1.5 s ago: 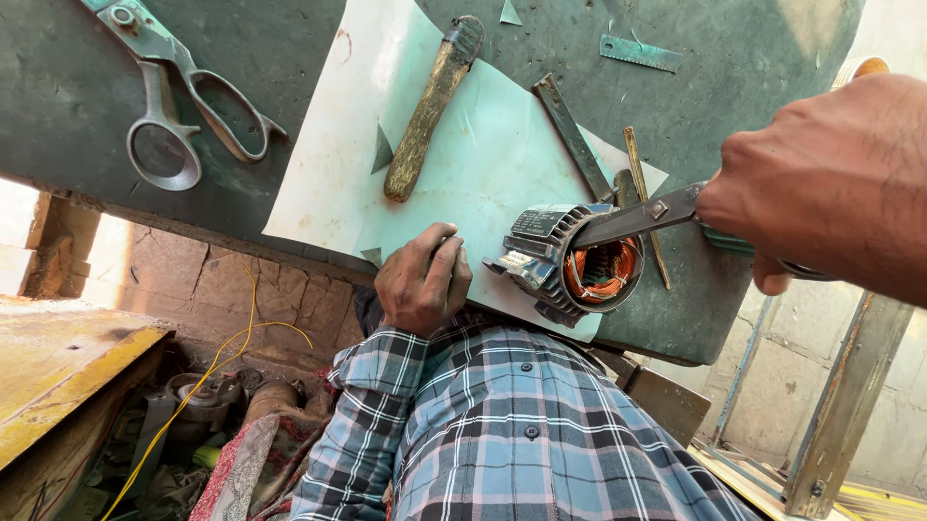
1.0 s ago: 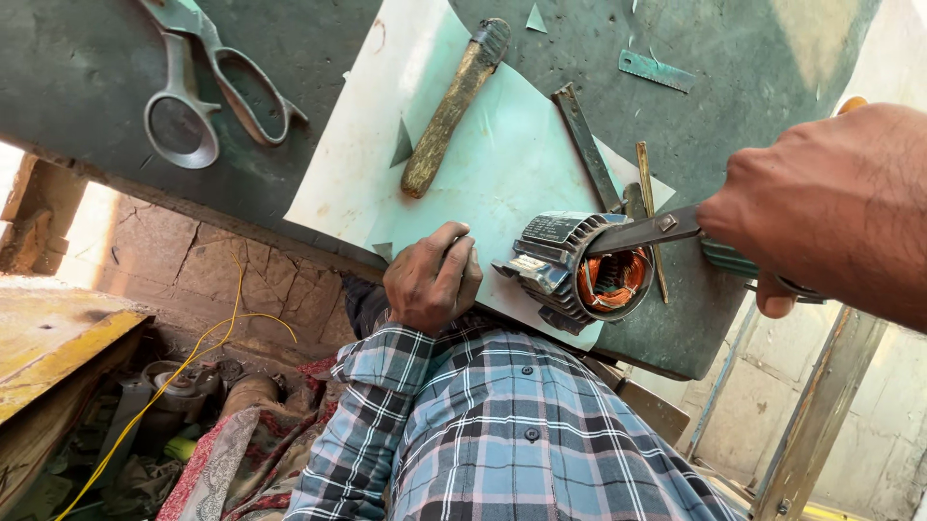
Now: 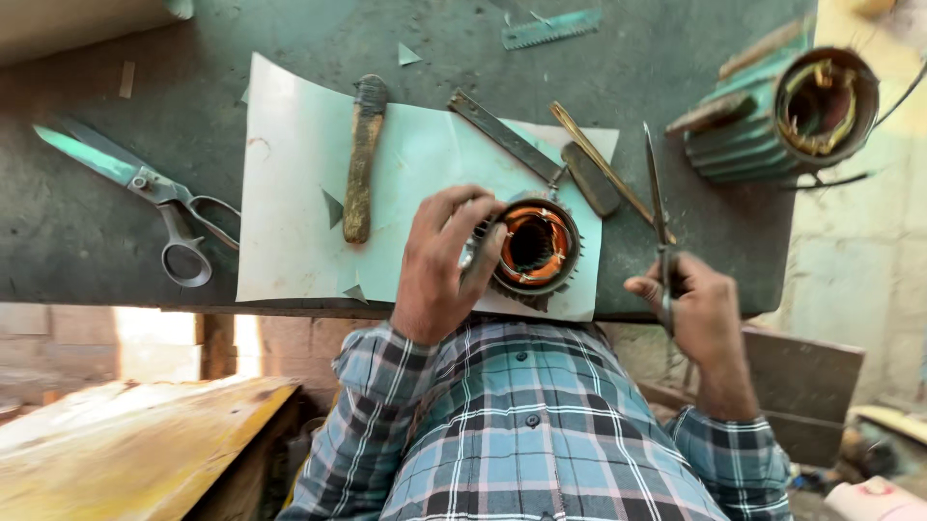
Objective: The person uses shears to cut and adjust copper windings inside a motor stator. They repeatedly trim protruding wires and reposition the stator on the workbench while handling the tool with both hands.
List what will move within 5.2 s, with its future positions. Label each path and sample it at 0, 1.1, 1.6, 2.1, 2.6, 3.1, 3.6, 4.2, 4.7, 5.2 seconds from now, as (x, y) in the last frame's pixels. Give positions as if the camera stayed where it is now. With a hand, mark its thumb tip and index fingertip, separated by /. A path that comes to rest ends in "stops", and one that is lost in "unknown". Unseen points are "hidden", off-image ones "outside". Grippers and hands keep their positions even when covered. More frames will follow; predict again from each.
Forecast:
dark metal shears: (663, 243) (578, 191) (665, 180) (632, 224) (602, 225) (582, 139) stops
small blue-grey motor stator with copper windings: (530, 249) (532, 257) (529, 248) (524, 252) (534, 265) (536, 265) (537, 263) (535, 265) (533, 265) (532, 272)
left hand: (500, 229)/(496, 205) (538, 217)/(525, 201) (516, 190)/(545, 184) (501, 192)/(536, 192) (521, 204)/(532, 202) (530, 242)/(531, 207) (534, 230)/(530, 206) (531, 227)/(528, 202) (525, 222)/(528, 198) (530, 236)/(533, 207)
right hand: (626, 288)/(651, 285) (552, 235)/(579, 226) (613, 252)/(612, 244) (602, 278)/(637, 279) (614, 290)/(630, 275) (562, 255)/(551, 220) (551, 240)/(543, 217) (540, 230)/(546, 213) (559, 225)/(559, 206) (552, 240)/(548, 219)

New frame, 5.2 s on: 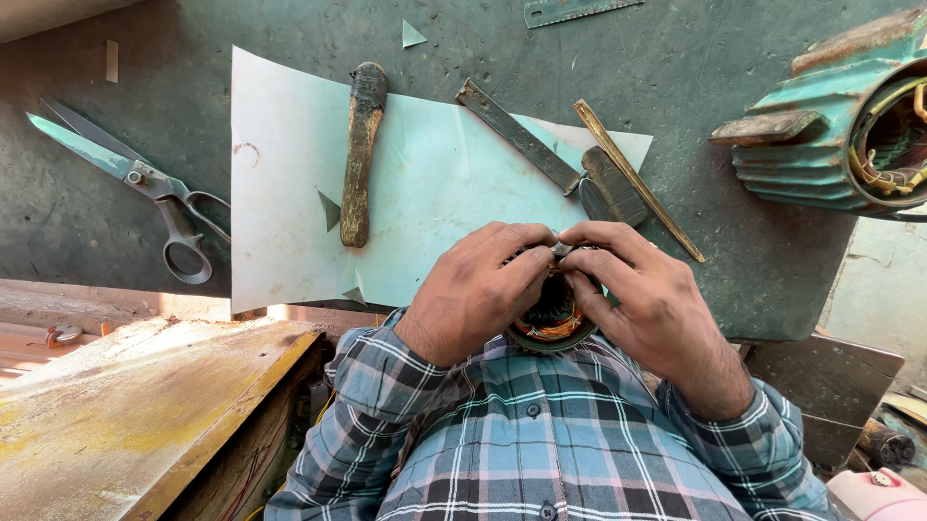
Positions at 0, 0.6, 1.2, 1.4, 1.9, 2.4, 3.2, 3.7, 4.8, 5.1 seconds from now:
right hand: (570, 282)/(567, 259) (568, 303)/(551, 279) (563, 282)/(570, 257) (560, 283)/(572, 258) (576, 357)/(566, 316) (559, 361)/(567, 300) (536, 353)/(561, 278) (529, 356)/(562, 278) stops

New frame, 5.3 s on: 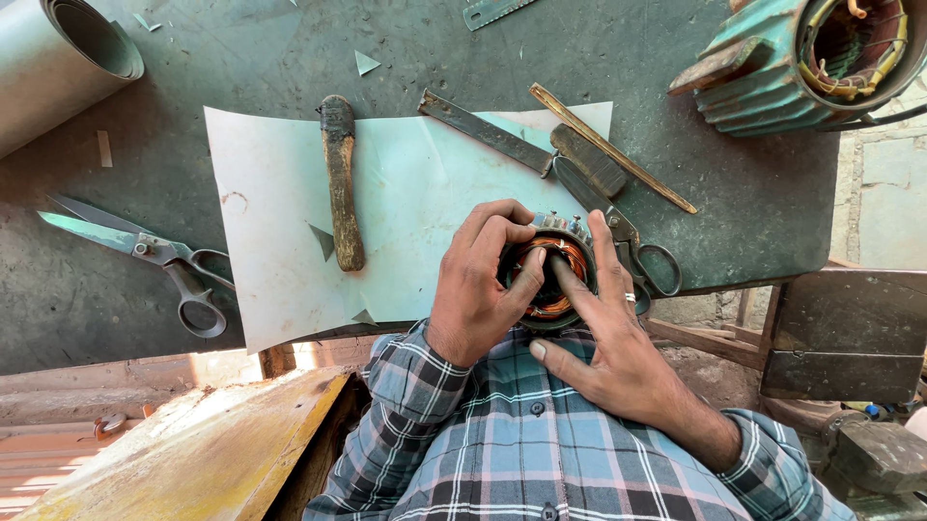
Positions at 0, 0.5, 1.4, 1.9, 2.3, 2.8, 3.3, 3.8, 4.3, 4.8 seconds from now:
left hand: (539, 258)/(527, 239) (536, 260)/(522, 240) (528, 267)/(515, 245) (514, 270)/(509, 246) (523, 292)/(508, 261) (526, 289)/(506, 248) (529, 290)/(510, 251) (527, 282)/(532, 250) (528, 288)/(529, 251) (509, 281)/(508, 251)
right hand: (537, 347)/(557, 263) (539, 345)/(553, 262) (537, 342)/(547, 256) (541, 343)/(554, 257) (546, 352)/(547, 266) (551, 357)/(545, 267) (560, 366)/(542, 273) (555, 328)/(546, 259) (554, 329)/(547, 259) (554, 263)/(549, 237)

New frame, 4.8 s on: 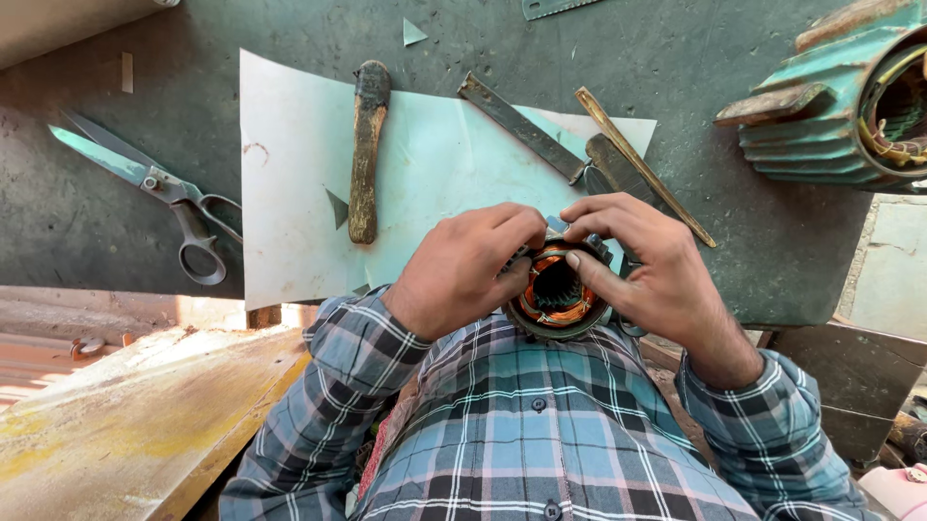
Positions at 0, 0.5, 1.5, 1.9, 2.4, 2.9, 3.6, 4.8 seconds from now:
small blue-grey motor stator with copper windings: (556, 284) (557, 283) (559, 279) (567, 280) (520, 272) stops
left hand: (529, 270)/(534, 241) (536, 259)/(545, 241) (525, 272)/(525, 219) (517, 393)/(483, 307) (519, 227)/(528, 218) (489, 338)/(502, 322) stops
right hand: (575, 262)/(575, 236) (572, 263)/(565, 237) (626, 244)/(610, 218) (623, 266)/(611, 220) (584, 343)/(582, 313) (540, 335)/(523, 324) (534, 341)/(518, 313) (534, 341)/(531, 319)

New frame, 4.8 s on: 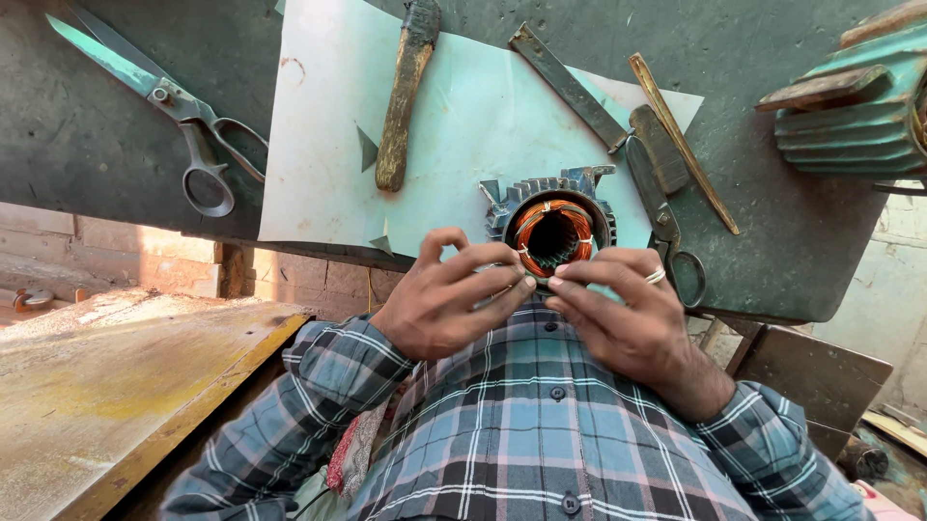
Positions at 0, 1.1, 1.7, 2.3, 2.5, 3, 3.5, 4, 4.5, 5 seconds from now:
small blue-grey motor stator with copper windings: (552, 232) (540, 240) (535, 237) (530, 228) (528, 234) (528, 234) (549, 228) (553, 222) stops
left hand: (506, 300)/(529, 283) (536, 309)/(484, 160) (537, 303)/(525, 166) (531, 317)/(513, 152) (500, 299)/(476, 161) (489, 293)/(458, 187) (520, 262)/(529, 159) (582, 236)/(632, 178) (583, 246)/(631, 178) (575, 243)/(623, 179)
right hand: (556, 308)/(557, 286) (570, 293)/(610, 165) (549, 283)/(585, 155) (569, 285)/(593, 152) (604, 258)/(629, 189) (586, 253)/(606, 216) (582, 309)/(612, 177) (584, 291)/(606, 166) (581, 293)/(608, 165) (582, 294)/(624, 156)

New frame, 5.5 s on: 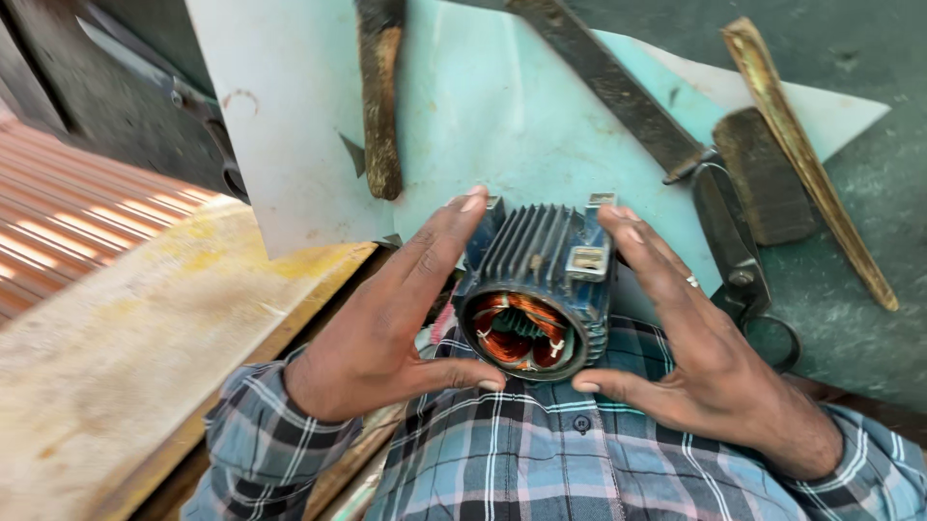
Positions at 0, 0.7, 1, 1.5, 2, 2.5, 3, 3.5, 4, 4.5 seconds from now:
dark metal shears: (740, 275) (740, 275) (740, 275) (740, 275) (740, 275) (740, 275) (766, 278) (738, 390) outside (671, 356)
small blue-grey motor stator with copper windings: (536, 289) (495, 276) (500, 269) (494, 268) (464, 324) (515, 342) (540, 335) (522, 336) stops
left hand: (498, 394)/(477, 196) (488, 380)/(448, 212) (493, 377)/(468, 214) (500, 364)/(483, 223) (440, 380)/(430, 336) (490, 403)/(485, 392) (516, 389)/(512, 387) (391, 378)/(389, 369) (384, 407)/(373, 403) (364, 392)/(355, 383)
right hand: (581, 391)/(620, 230) (535, 387)/(588, 200) (530, 373)/(584, 195) (529, 363)/(574, 198) (601, 384)/(605, 339) (656, 424)/(681, 403) (733, 386)/(807, 362) (762, 465)/(728, 432) (667, 502)/(748, 478) (650, 416)/(754, 446)

